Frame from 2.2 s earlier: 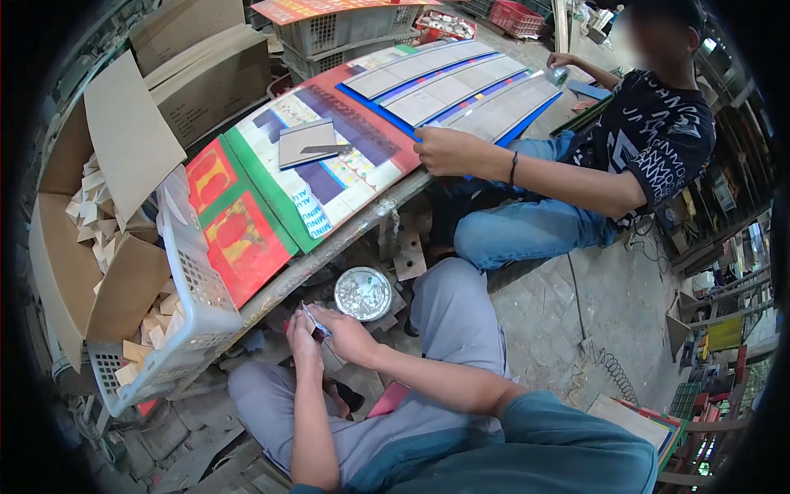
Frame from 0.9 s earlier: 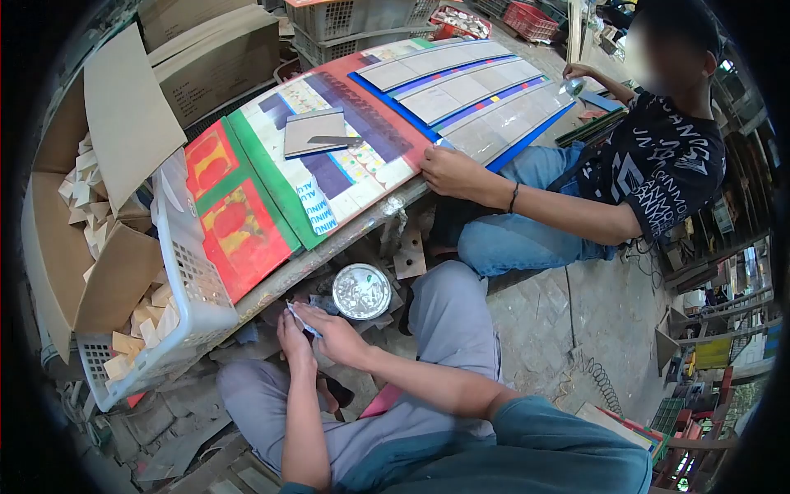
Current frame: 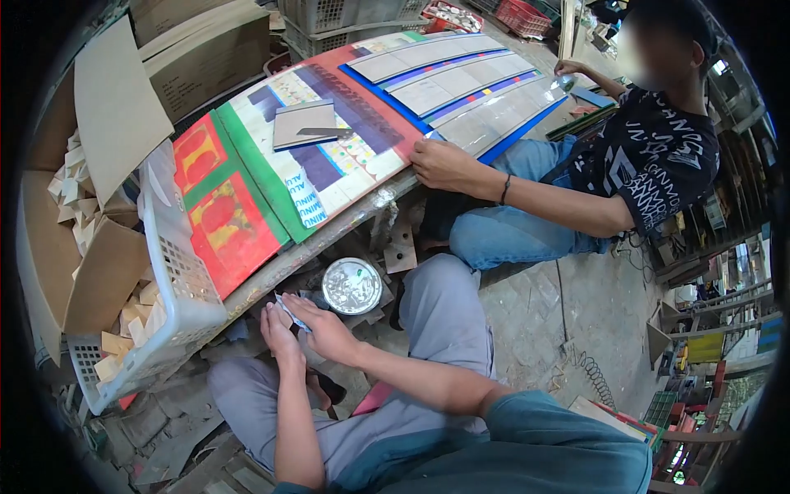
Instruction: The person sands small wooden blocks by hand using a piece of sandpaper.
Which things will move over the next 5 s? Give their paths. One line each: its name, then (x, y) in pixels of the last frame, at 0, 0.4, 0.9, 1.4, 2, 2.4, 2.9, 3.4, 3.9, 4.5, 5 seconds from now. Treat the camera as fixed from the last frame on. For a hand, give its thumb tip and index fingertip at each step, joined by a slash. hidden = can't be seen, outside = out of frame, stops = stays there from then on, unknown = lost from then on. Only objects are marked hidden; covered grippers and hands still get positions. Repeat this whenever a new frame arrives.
folded piece of sandpaper: (294, 316) (294, 314) (294, 314) (289, 320) (293, 315) (292, 321) (294, 324) (292, 325) (288, 331) (294, 324) (294, 324)
left hand: (265, 305)/(275, 299) (267, 304)/(273, 296) (268, 304)/(278, 296) (271, 300)/(285, 312) (269, 300)/(283, 307) (270, 304)/(282, 314) (272, 305)/(284, 312) (271, 307)/(284, 304) (266, 307)/(279, 312) (270, 302)/(282, 313) (272, 304)/(284, 305)
right hand: (309, 329)/(286, 297) (310, 327)/(286, 296) (310, 327)/(287, 296) (307, 328)/(287, 297) (306, 328)/(289, 294) (307, 336)/(286, 301) (311, 336)/(290, 303) (306, 337)/(286, 306) (304, 343)/(281, 313) (307, 335)/(292, 302) (309, 336)/(290, 304)

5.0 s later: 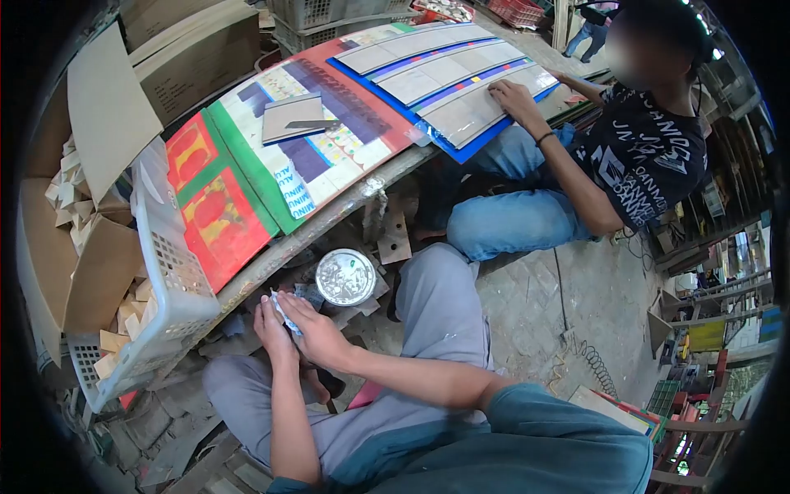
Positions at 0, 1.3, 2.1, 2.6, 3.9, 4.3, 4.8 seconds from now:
triangular wooden block: hidden (280, 310) (280, 301) (287, 304) (276, 333) (282, 322) (300, 315)
folded piece of sandpaper: (286, 316) (307, 296) (293, 309) (312, 296) (283, 311) (310, 298) (314, 292)
left hand: (265, 297)/(277, 298) (261, 297)/(269, 296) (271, 299)/(268, 284) (274, 309)/(272, 293) (242, 310)/(275, 311) (255, 302)/(294, 303) (300, 297)/(308, 295)
right hand: (302, 328)/(282, 295) (318, 305)/(296, 278) (312, 317)/(282, 287) (329, 312)/(314, 280) (305, 330)/(271, 312) (334, 305)/(299, 281) (340, 307)/(304, 282)

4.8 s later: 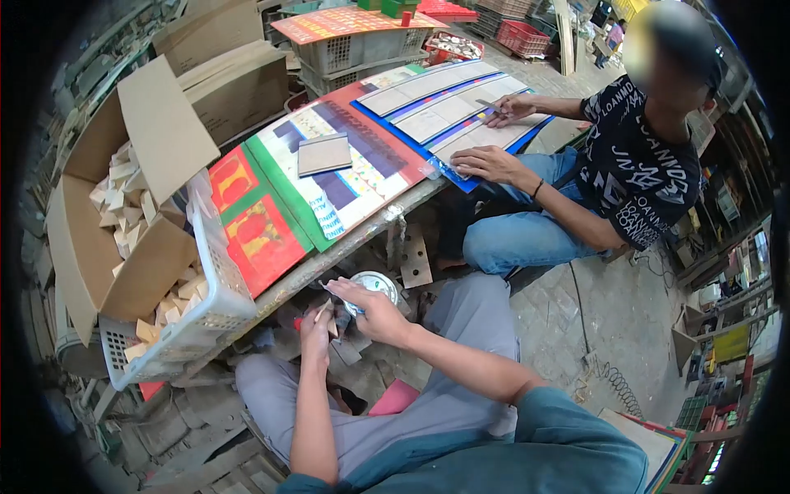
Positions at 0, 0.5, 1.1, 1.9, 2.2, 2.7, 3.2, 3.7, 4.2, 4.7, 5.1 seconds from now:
triangular wooden block: (328, 322) (320, 320) (324, 321) (314, 319) (321, 311) (309, 316) (314, 313) (317, 315) (321, 313) (321, 313) (321, 306)
folded piece of sandpaper: (342, 298) (323, 306) (343, 300) (329, 311) (339, 304) (327, 316) (330, 313) (330, 314) (333, 309) stops
left hand: (328, 305)/(336, 306) (331, 317)/(325, 304) (322, 313)/(320, 307) (322, 317)/(313, 314) (318, 312)/(309, 313) (313, 310)/(316, 310) (321, 311)/(319, 304) (327, 319)/(321, 307) (327, 315)/(329, 307) (323, 311)/(325, 301) (330, 316)/(324, 301)
right hand: (363, 312)/(333, 287) (345, 316)/(316, 291) (356, 305)/(338, 281) (343, 321)/(327, 294) (351, 314)/(339, 289) (342, 326)/(327, 304) (343, 325)/(329, 300) (342, 328)/(330, 298) stops

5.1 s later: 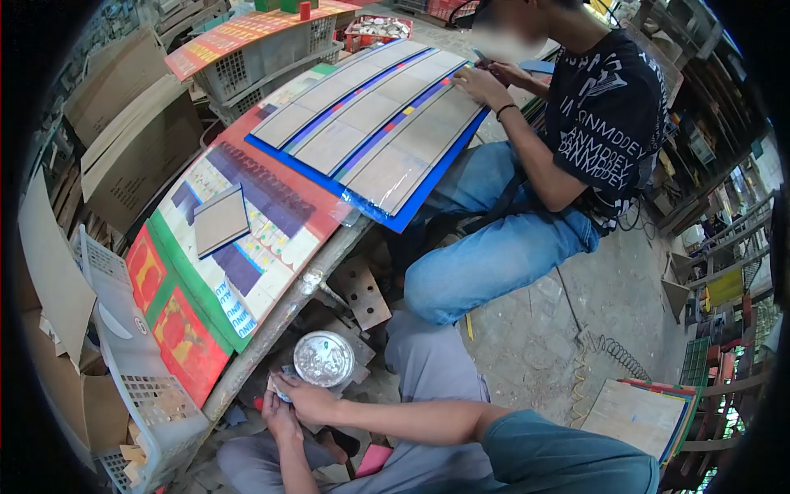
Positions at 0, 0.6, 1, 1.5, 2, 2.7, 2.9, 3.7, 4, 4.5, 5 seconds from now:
triangular wooden block: (273, 385) (270, 393) (278, 408) (273, 400) (261, 403) (272, 392) (271, 392) (274, 393) (274, 393) (277, 393) (269, 397)
folded piece of sandpaper: (284, 388) (282, 398) (274, 395) (287, 387) (284, 405) (284, 402) stops
left hand: (285, 394)/(275, 378) (272, 394)/(276, 385) (260, 396)/(276, 390) (257, 394)/(272, 389) (247, 397)/(261, 395) (264, 392)/(275, 383) (262, 393)/(273, 384) (266, 392)/(277, 383) (267, 391)/(278, 385) (269, 392)/(277, 385) (260, 392)/(268, 386)
right hand: (297, 403)/(276, 374) (297, 410)/(278, 383) (291, 402)/(260, 394) (293, 386)/(264, 371) (302, 404)/(279, 397) (298, 408)/(275, 391) (297, 408)/(272, 392) (298, 406)/(281, 392) stops

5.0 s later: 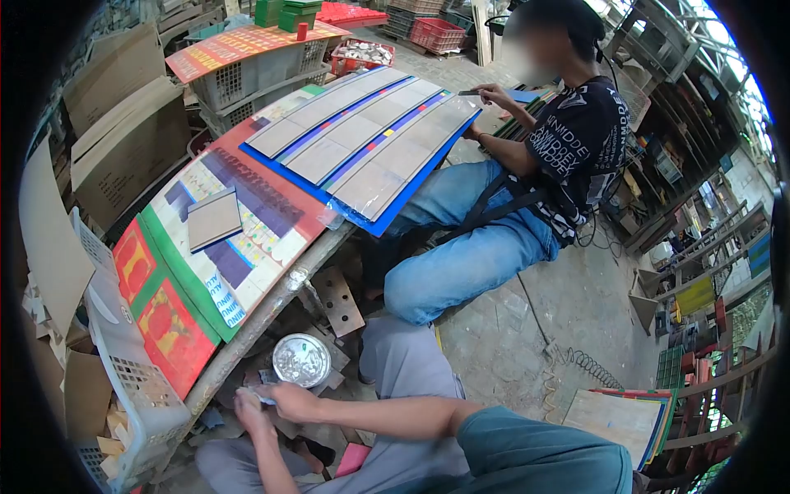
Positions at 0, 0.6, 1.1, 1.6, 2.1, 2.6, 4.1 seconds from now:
triangular wooden block: (248, 396) (255, 397) (252, 399) (234, 403) (254, 400) (263, 405) (260, 408)
left hand: (240, 390)/(247, 386) (245, 391)/(253, 385) (232, 389)/(242, 383) (216, 398)/(221, 397) (238, 396)/(248, 386) (251, 395)/(263, 389) (247, 400)/(253, 390)
right hand: (280, 404)/(259, 390) (284, 407)/(259, 389) (273, 402)/(248, 383) (287, 405)/(254, 394) (284, 395)/(256, 373) (279, 397)/(254, 377) (280, 411)/(249, 398)

